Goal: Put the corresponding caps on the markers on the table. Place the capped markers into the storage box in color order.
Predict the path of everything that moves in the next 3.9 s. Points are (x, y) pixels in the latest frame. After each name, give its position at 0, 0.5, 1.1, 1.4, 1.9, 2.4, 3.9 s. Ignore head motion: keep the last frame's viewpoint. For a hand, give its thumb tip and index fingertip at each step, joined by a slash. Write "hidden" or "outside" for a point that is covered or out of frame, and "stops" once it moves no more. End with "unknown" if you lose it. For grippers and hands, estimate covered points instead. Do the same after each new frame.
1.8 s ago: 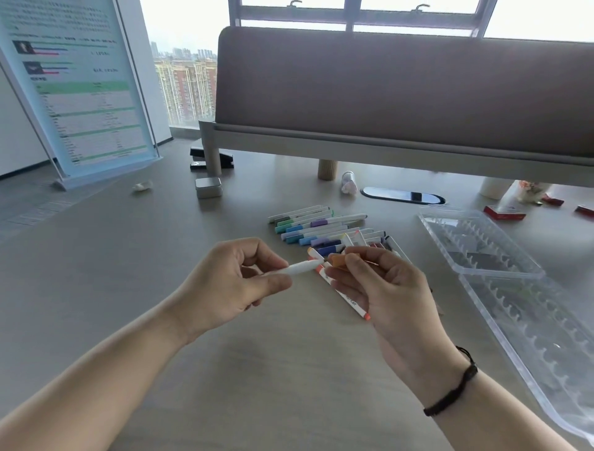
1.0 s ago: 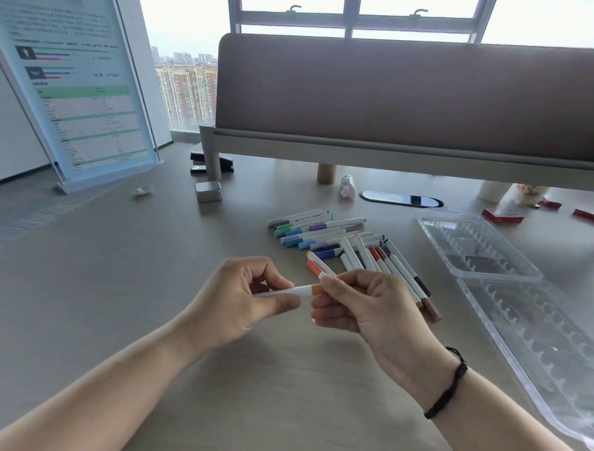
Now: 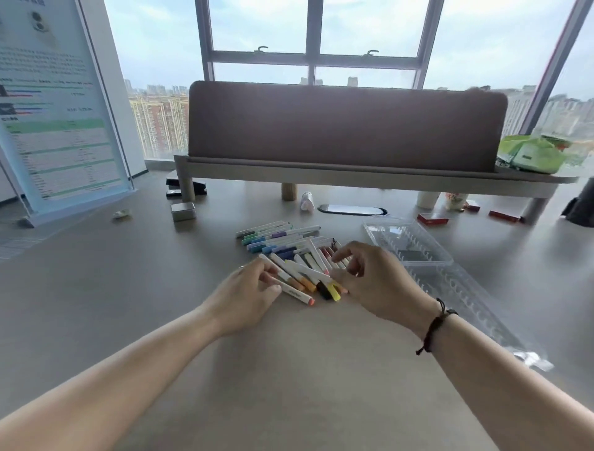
clear plastic storage box: (431, 267) (423, 268) (424, 306) (389, 333) (380, 313) (384, 319) (379, 325)
white marker with black cap: (314, 279) (314, 279) (314, 279) (314, 279) (314, 279) (314, 279) (306, 256)
white marker with yellow cap: (314, 273) (314, 273) (314, 273) (314, 273) (314, 273) (314, 273) (313, 259)
left hand: (278, 283)/(278, 273) (379, 313)/(372, 292) (359, 341)/(376, 315) (299, 328)/(314, 314) (271, 279)/(268, 281) (275, 287)/(279, 285) (269, 275)/(274, 271)
right hand: (331, 270)/(333, 262) (426, 328)/(430, 336) (390, 349)/(373, 336) (358, 359)/(352, 323) (303, 319)/(315, 297) (311, 320)/(313, 279) (327, 266)/(334, 277)

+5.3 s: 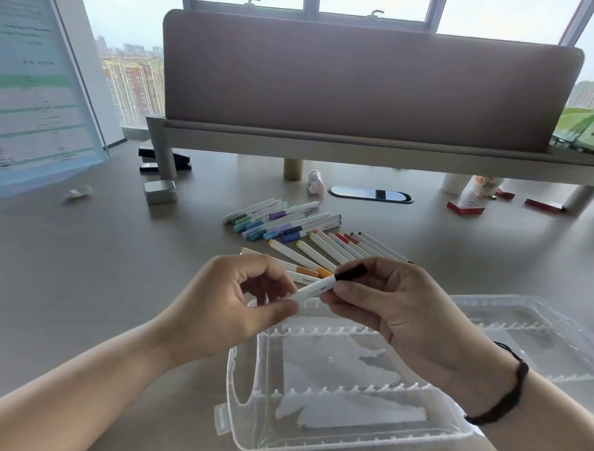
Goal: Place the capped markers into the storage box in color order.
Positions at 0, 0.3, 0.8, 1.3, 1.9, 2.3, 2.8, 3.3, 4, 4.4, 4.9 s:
white marker with black cap: (314, 289) (316, 316) (273, 361) (269, 371) stops
white marker with dark brown cap: (388, 250) (388, 250) (388, 250) (388, 250) (388, 250) (388, 250) (393, 253) (329, 269) (302, 294) (305, 332) (283, 370)
left hand: (298, 312)/(298, 295) (297, 283)/(279, 303) (284, 306)/(262, 309) (281, 324)/(251, 313) (281, 304)/(257, 307) (285, 306)/(280, 306) (287, 306)/(293, 301) (283, 289)/(286, 248) (302, 302)/(271, 322) (287, 284)/(267, 308) (295, 322)/(285, 296)
right hand: (342, 295)/(333, 280) (324, 292)/(305, 285) (259, 326)/(281, 316) (260, 357)/(295, 369) (315, 298)/(339, 311) (423, 269)/(407, 270) (423, 271)/(429, 280) (369, 270)/(366, 273) (318, 303)/(306, 289) (304, 304)/(293, 298) (276, 342)/(292, 347)

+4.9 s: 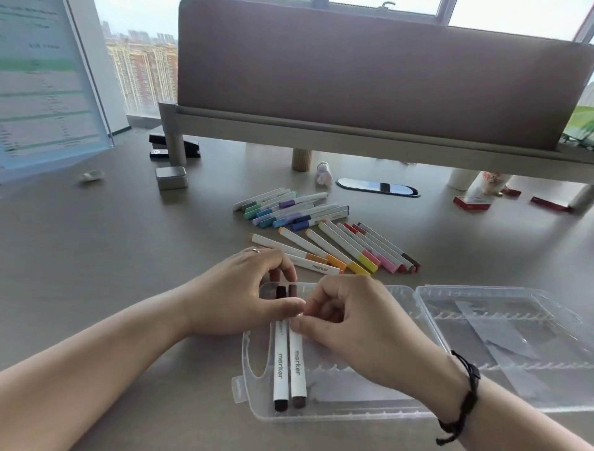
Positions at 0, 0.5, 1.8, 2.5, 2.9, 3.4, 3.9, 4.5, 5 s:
white marker with brown cap: (389, 245) (389, 245) (389, 244) (310, 258) (319, 256) (321, 285) (318, 338) (311, 346) (311, 346)
left hand: (306, 304)/(296, 279) (307, 314)/(294, 284) (295, 286)/(291, 286) (297, 262)/(300, 249) (301, 253)/(291, 267) (323, 287)/(304, 298) (316, 299)/(305, 277) (316, 310)/(306, 284) (317, 315)/(302, 280)
right hand: (289, 321)/(305, 326) (277, 341)/(313, 362) (421, 266)/(429, 278) (352, 268)/(346, 271) (352, 266)/(340, 257) (329, 271)/(311, 270) (305, 305)/(318, 294) (301, 331)/(321, 330) (300, 334)/(320, 340)

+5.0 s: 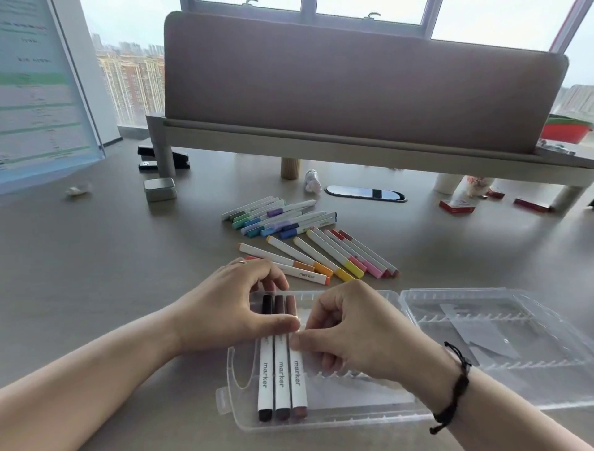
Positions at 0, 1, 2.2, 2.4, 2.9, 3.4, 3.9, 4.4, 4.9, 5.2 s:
white marker with tan cap: (276, 258) (276, 258) (286, 239) (289, 267) (304, 281) (302, 317) (304, 342) (302, 343) (301, 347) (300, 350)
left hand: (302, 323)/(288, 289) (260, 279)/(264, 291) (260, 267)/(268, 237) (277, 264)/(277, 252) (311, 297)/(316, 283) (314, 306)/(307, 298) (317, 329)/(303, 280) (319, 328)/(300, 281) (317, 335)/(302, 284) (317, 341)/(296, 285)
right hand: (285, 343)/(306, 348) (297, 254)/(295, 257) (297, 246)/(298, 259) (306, 270)/(303, 284) (312, 291)/(300, 292) (304, 291)/(296, 300) (299, 313)/(310, 293) (301, 320)/(306, 318) (298, 326)/(309, 324) (296, 331)/(310, 333)

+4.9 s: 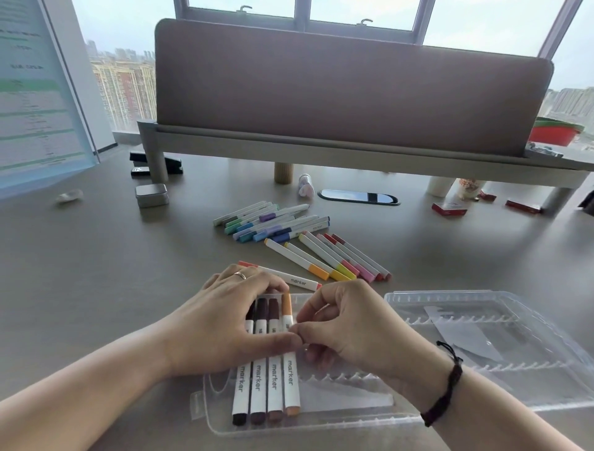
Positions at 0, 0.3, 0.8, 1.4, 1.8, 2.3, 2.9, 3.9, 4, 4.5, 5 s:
white marker with dusty pink cap: (361, 256) (361, 256) (361, 256) (363, 256) (291, 270) (291, 280) (289, 292) (304, 338) (300, 346) (301, 350) (304, 358)
left hand: (306, 342)/(293, 289) (306, 347)/(287, 290) (306, 348)/(285, 293) (295, 316)/(283, 286) (271, 268)/(263, 238) (258, 263)/(260, 248) (269, 287)/(268, 256) (271, 292)/(278, 271) (275, 296)/(282, 279) (298, 321)/(290, 292) (308, 338)/(285, 291)
right hand: (288, 332)/(299, 330) (286, 337)/(301, 339) (292, 334)/(302, 336) (391, 278)/(403, 286) (319, 287)/(321, 291) (300, 311)/(309, 298) (287, 326)/(311, 315) (287, 349)/(310, 331) (281, 357)/(307, 336) (278, 366)/(306, 358) (286, 364)/(308, 363)

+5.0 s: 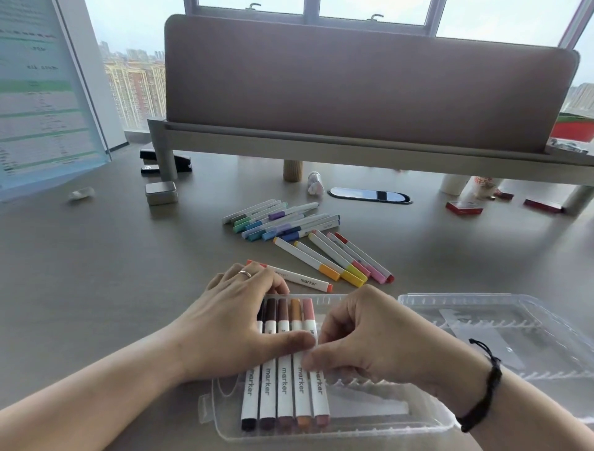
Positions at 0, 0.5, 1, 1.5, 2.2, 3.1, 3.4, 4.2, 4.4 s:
white marker with dusty pink cap: (316, 362) (312, 360) (297, 356) (298, 364) stops
white marker with orange cap: (306, 259) (306, 259) (306, 259) (306, 259) (301, 255) (299, 281) (309, 292) (308, 313) (309, 314)
left hand: (320, 342)/(295, 291) (319, 334)/(288, 294) (312, 332)/(272, 294) (314, 325)/(271, 297) (294, 292)/(263, 289) (284, 280)/(289, 268) (309, 303)/(299, 314) (314, 319)/(276, 336) (316, 320)/(285, 339)
right hand: (297, 367)/(319, 366) (292, 365)/(315, 359) (280, 363)/(304, 359) (359, 271)/(358, 272) (322, 270)/(334, 270) (320, 295)/(322, 301) (301, 308)/(296, 312) (301, 301)/(313, 306) (303, 312)/(312, 304)

